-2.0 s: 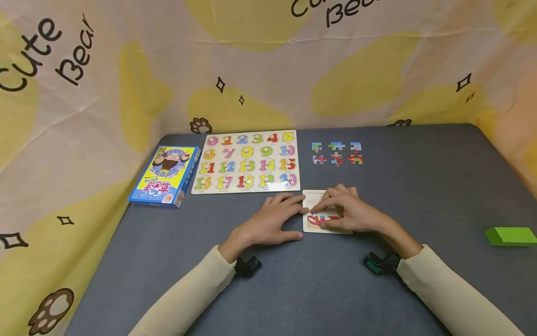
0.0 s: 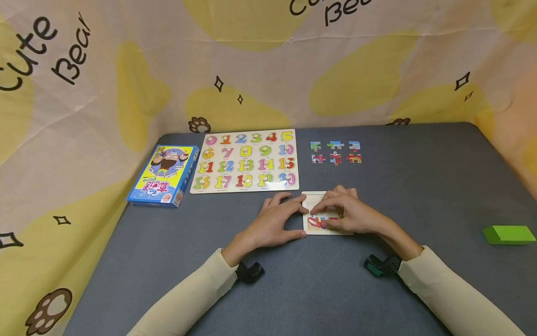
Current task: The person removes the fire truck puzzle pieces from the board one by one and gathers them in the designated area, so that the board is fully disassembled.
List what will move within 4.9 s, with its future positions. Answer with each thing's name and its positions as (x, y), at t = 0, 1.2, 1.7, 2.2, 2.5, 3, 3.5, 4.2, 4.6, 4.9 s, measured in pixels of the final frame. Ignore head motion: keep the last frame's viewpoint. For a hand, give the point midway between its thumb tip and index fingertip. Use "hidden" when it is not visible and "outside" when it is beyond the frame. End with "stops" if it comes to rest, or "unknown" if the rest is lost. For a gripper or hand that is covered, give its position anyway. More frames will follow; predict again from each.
red and white jigsaw corner piece: (314, 223) (313, 222) (314, 221) (320, 213) (325, 199) (325, 184) (322, 179) (320, 178) stops
right hand: (316, 220) (313, 223) (314, 223) (318, 214) (324, 200) (324, 183) (321, 180) (321, 179) stops

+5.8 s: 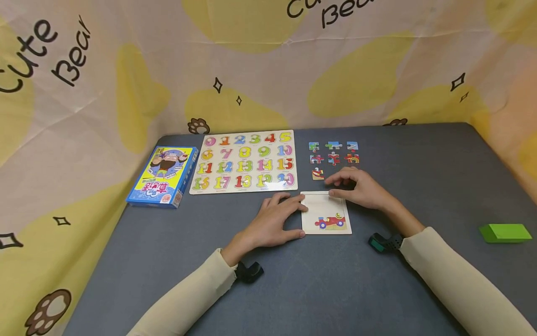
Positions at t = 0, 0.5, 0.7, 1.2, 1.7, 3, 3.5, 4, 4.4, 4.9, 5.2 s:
red jigsaw edge piece with wheel: (325, 224) (325, 224) (325, 224) (325, 224) (325, 225) (325, 224) (325, 224) (326, 223) (327, 219) (336, 197) (338, 188)
right hand: (325, 189) (323, 218) (321, 222) (321, 225) (322, 225) (325, 223) (324, 225) (322, 226) (324, 221) (332, 198) (335, 189)

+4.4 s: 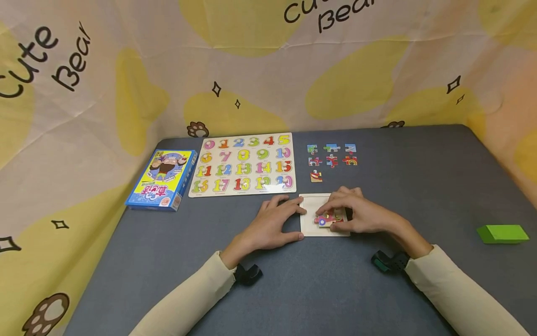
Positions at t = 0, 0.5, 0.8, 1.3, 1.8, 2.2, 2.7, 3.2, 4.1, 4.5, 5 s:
red jigsaw edge piece with wheel: (325, 220) (334, 199) (336, 190) (336, 180) stops
right hand: (322, 223) (330, 200) (333, 191) (333, 182) (332, 179) (331, 177) (331, 176) (332, 193) (332, 227) stops

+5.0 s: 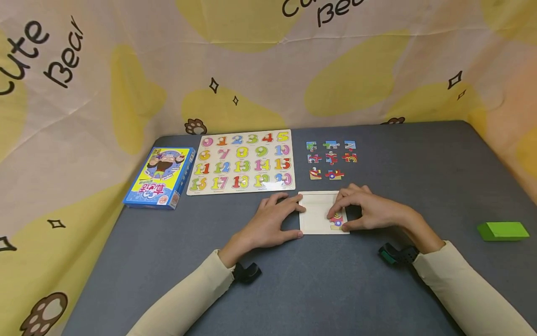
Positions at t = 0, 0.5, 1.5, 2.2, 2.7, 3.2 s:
red and yellow jigsaw corner piece with wheel: (336, 221) (336, 220) (338, 217) (354, 188) (356, 178) (355, 176)
right hand: (332, 226) (333, 226) (333, 221) (350, 189) (351, 180) (351, 177)

